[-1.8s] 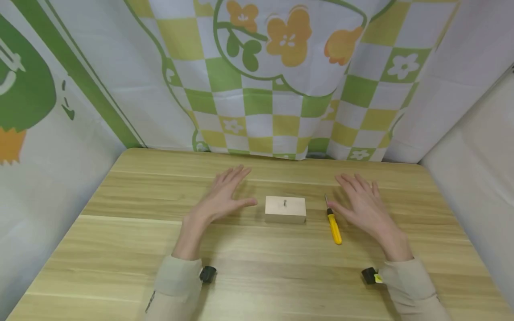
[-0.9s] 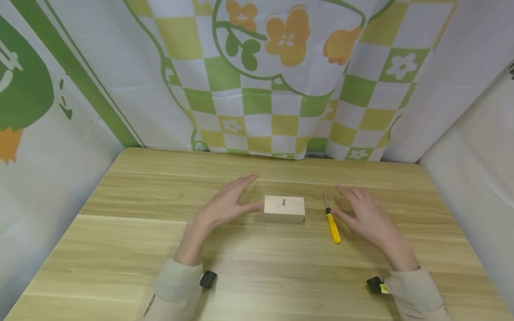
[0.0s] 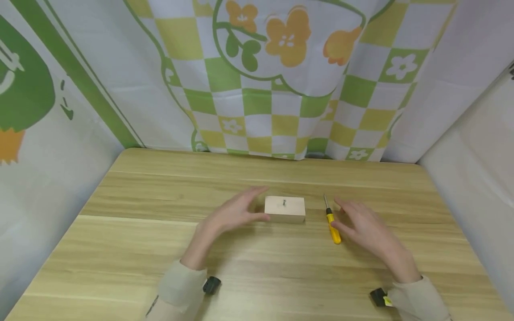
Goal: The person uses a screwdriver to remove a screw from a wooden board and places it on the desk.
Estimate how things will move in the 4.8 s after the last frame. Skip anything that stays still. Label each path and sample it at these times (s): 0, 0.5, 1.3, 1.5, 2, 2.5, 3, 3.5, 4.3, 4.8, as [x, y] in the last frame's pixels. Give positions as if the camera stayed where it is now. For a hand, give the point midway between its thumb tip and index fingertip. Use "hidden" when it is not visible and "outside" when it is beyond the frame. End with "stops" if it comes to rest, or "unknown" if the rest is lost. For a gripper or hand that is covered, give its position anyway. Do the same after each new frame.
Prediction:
yellow-handled screwdriver: [333, 224] [333, 224] [333, 224] [333, 224] [333, 224] [332, 224] [329, 221] [328, 215] [336, 199] [338, 197]
right hand: [325, 209] [326, 215] [325, 217] [325, 218] [324, 220] [322, 226] [324, 226] [330, 223] [340, 207] [338, 200]

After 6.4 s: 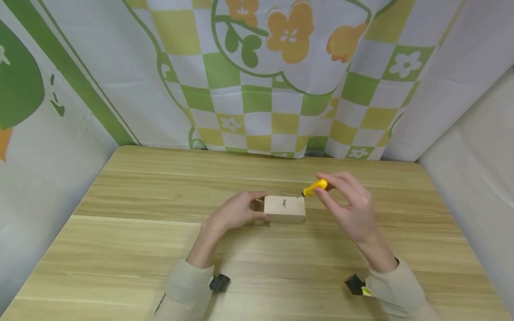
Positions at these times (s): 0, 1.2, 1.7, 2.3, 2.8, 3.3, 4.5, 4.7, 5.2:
yellow-handled screwdriver: [312, 189] [290, 185] [288, 182] [290, 183] [256, 186] [256, 186] [267, 160] [269, 163] [273, 172]
right hand: [306, 183] [281, 177] [280, 172] [282, 173] [256, 192] [266, 176] [256, 162] [256, 163] [265, 174]

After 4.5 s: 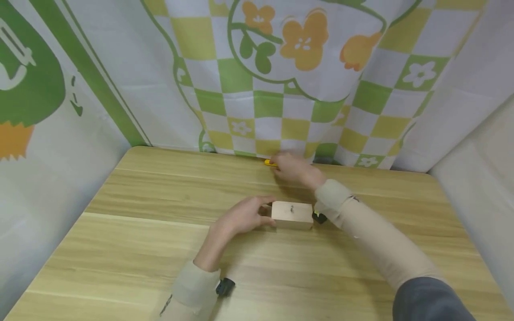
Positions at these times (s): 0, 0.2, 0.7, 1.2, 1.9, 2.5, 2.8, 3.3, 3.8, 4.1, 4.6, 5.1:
yellow-handled screwdriver: [275, 165] [278, 168] [282, 176] [284, 175] [293, 176] [294, 179] [294, 181] [294, 183] [296, 183] stops
right hand: [265, 166] [265, 167] [273, 178] [273, 176] [273, 168] [279, 168] [282, 171] [284, 175] [286, 173] [286, 171] [284, 175] [288, 177]

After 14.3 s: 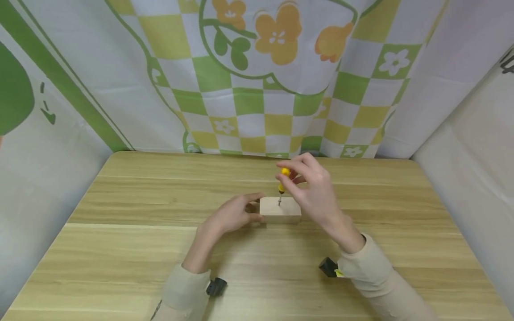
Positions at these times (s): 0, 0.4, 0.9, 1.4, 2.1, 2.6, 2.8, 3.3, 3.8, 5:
yellow-handled screwdriver: [283, 184] [280, 184] [284, 183] [281, 183] [281, 184] [282, 184] [283, 183] [283, 184] [283, 183] [296, 183]
right hand: [270, 171] [271, 173] [273, 169] [268, 173] [271, 173] [273, 173] [272, 172] [272, 173] [272, 174] [289, 178]

